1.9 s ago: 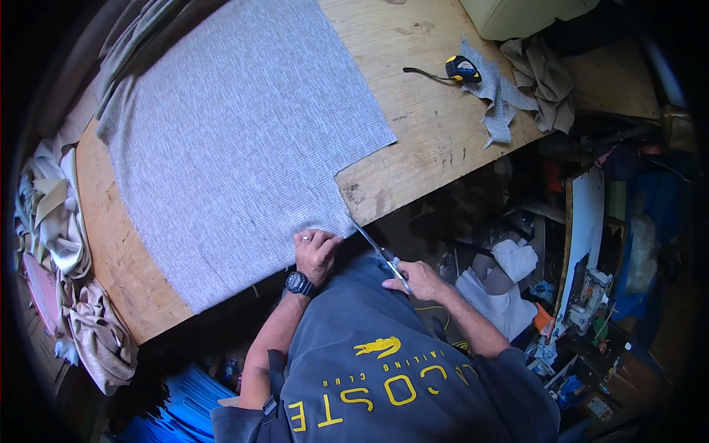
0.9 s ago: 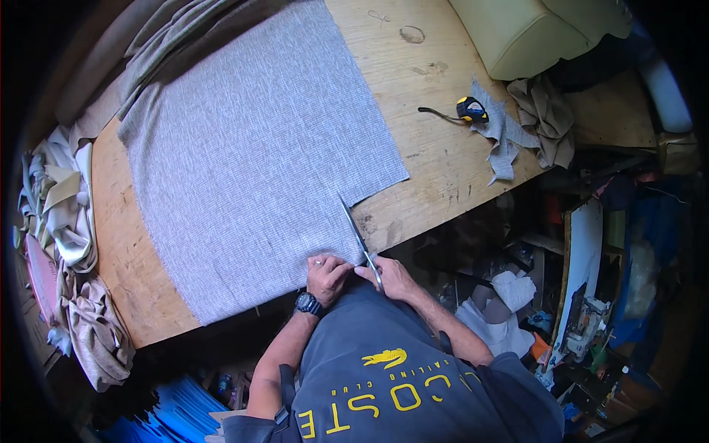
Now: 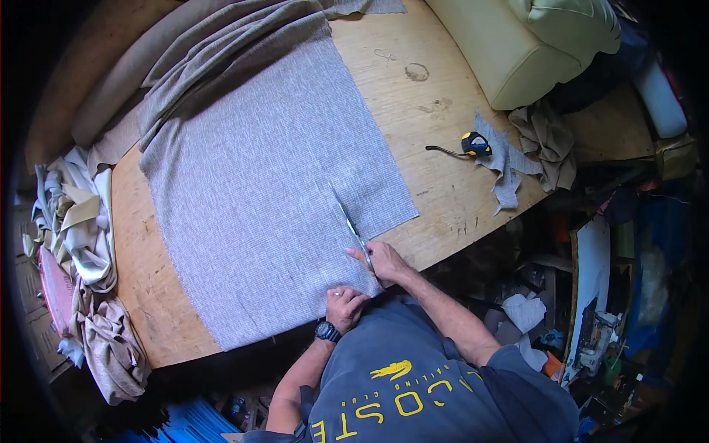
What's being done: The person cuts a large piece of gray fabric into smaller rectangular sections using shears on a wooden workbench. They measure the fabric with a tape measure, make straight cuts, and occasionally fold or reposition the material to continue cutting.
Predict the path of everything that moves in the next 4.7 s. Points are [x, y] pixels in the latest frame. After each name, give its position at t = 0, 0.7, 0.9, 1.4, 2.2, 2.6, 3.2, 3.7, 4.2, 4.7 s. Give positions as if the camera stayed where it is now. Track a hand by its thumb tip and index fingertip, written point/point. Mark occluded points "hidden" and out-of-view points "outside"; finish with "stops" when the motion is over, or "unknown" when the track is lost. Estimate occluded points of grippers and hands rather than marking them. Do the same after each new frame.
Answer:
metal tailor's shears: [353, 229] [337, 200] [335, 194] [337, 198] [374, 299] [370, 286] [357, 250] [352, 233] [340, 206] [328, 177]
large gray woven fabric piece: [271, 186] [268, 183] [270, 181] [275, 187] [288, 201] [289, 201] [288, 196] [281, 189] [277, 184] [275, 181]
left hand: [363, 303]/[367, 298] [366, 303]/[366, 299] [367, 302]/[367, 299] [373, 321]/[371, 318] [313, 289]/[297, 268] [317, 291]/[297, 267] [318, 291]/[298, 269] [319, 292]/[298, 270] [320, 294]/[299, 273] [321, 297]/[302, 276]
right hand: [348, 253]/[366, 260] [328, 220]/[348, 235] [328, 210]/[348, 231] [331, 218]/[348, 235] [372, 327]/[384, 325] [365, 312]/[379, 321] [350, 275]/[365, 287] [344, 257]/[362, 272] [332, 228]/[350, 245] [319, 195]/[338, 213]

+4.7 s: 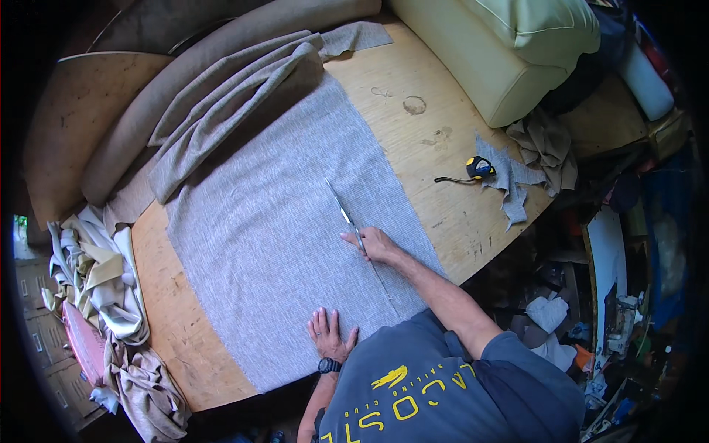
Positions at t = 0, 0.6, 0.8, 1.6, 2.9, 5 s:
metal tailor's shears: [348, 219] [367, 249] [405, 316] [384, 278] [362, 232] [386, 258]
large gray woven fabric piece: [297, 227] [308, 232] [315, 240] [307, 240] [311, 222] [302, 237]
yellow and black tape measure: [480, 167] [480, 167] [480, 167] [480, 167] [480, 167] [350, 283]
left hand: [355, 330]/[334, 313] [354, 335]/[331, 316] [363, 379]/[351, 364] [338, 302]/[317, 287] [341, 305]/[320, 290] [332, 272]/[340, 272]
right hand: [342, 237]/[362, 251] [366, 268]/[381, 278] [399, 331]/[413, 338] [381, 304]/[396, 311] [357, 252]/[375, 266] [353, 310]/[337, 264]

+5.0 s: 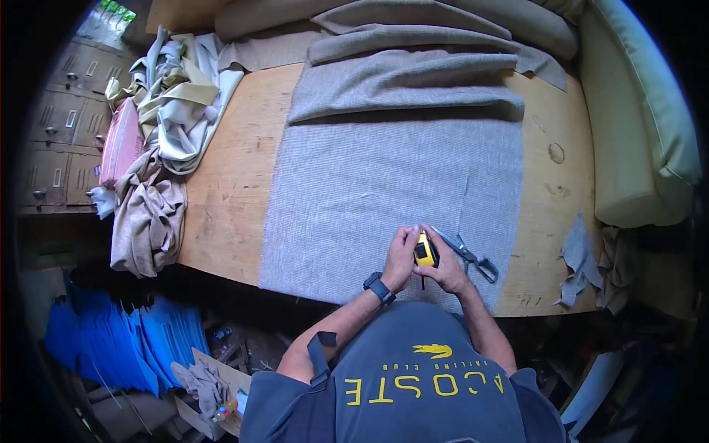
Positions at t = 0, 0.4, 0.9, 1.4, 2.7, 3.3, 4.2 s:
yellow and black tape measure: [425, 250] [420, 252] [502, 208] [498, 205] [497, 214] [458, 267] [556, 273]
left hand: [416, 231]/[422, 236] [392, 244]/[391, 246] [276, 175]/[278, 182] [262, 174]/[261, 184] [270, 178]/[267, 179] [331, 196]/[340, 202] [362, 247]/[350, 221]
right hand: [414, 274]/[424, 228] [412, 256]/[416, 242] [503, 213]/[505, 216] [492, 206]/[493, 201] [488, 211]/[492, 212] [445, 264]/[453, 264] [465, 286]/[477, 273]

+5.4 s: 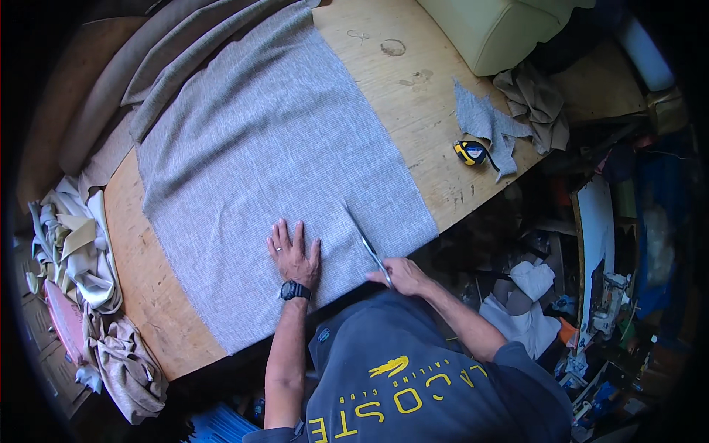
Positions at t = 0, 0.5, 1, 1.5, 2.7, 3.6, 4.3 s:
metal tailor's shears: [368, 245] [355, 216] [342, 192] [331, 174] [380, 265] [359, 224] [340, 190]
large gray woven fabric piece: hidden [278, 179] [276, 173] [275, 166] [279, 180] [276, 175] [270, 164]
right hand: [368, 277]/[385, 278] [350, 244]/[372, 250] [340, 222]/[360, 232] [329, 202]/[349, 215] [378, 292]/[395, 291] [353, 246]/[372, 257] [335, 211]/[355, 228]

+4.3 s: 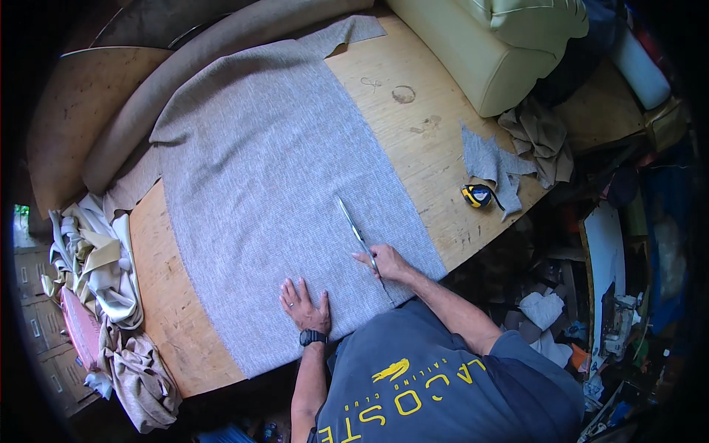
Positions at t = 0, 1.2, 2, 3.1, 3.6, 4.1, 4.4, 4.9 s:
metal tailor's shears: [358, 235] [329, 177] [329, 167] [389, 285] [378, 265] [367, 242] [359, 230] [351, 211]
large gray woven fabric piece: [294, 207] [286, 196] [281, 195] [300, 227] [299, 220] [297, 217] [296, 216] [293, 211]
left hand: [324, 294]/[301, 281] [328, 300]/[304, 286] [302, 261]/[275, 246] [310, 318]/[284, 305] stops
right hand: [353, 253]/[371, 268] [324, 194]/[343, 212] [324, 185]/[342, 198] [389, 312]/[404, 315] [374, 287]/[392, 296] [362, 265]/[380, 273] [355, 253]/[374, 265] [347, 233]/[366, 246]

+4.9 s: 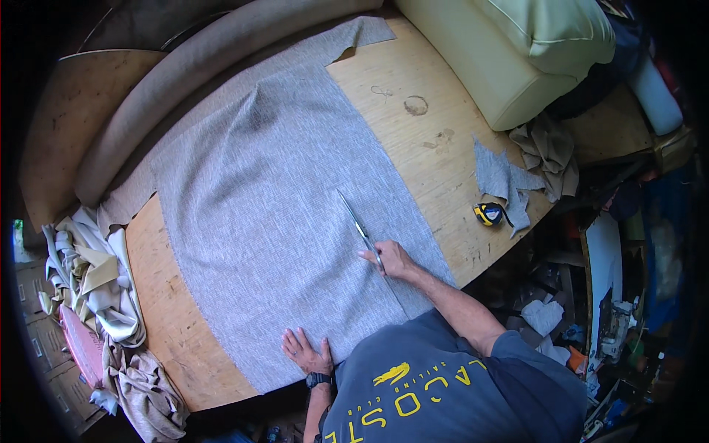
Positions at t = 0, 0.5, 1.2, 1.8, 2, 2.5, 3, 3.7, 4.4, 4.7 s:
metal tailor's shears: [361, 230] [350, 211] [332, 180] [392, 286] [405, 310] [390, 286] [386, 282] [368, 250] [349, 219] [340, 203]
large gray woven fabric piece: [298, 227] [294, 222] [283, 219] [302, 251] [304, 252] [306, 253] [309, 254] [304, 248] [296, 244] [296, 244]
right hand: [358, 253]/[377, 265] [347, 233]/[365, 246] [329, 200]/[347, 213] [388, 300]/[403, 307] [401, 326]/[411, 328] [391, 311]/[406, 315] [384, 303]/[400, 310] [365, 272]/[382, 282] [347, 240]/[366, 252] [337, 222]/[357, 235]

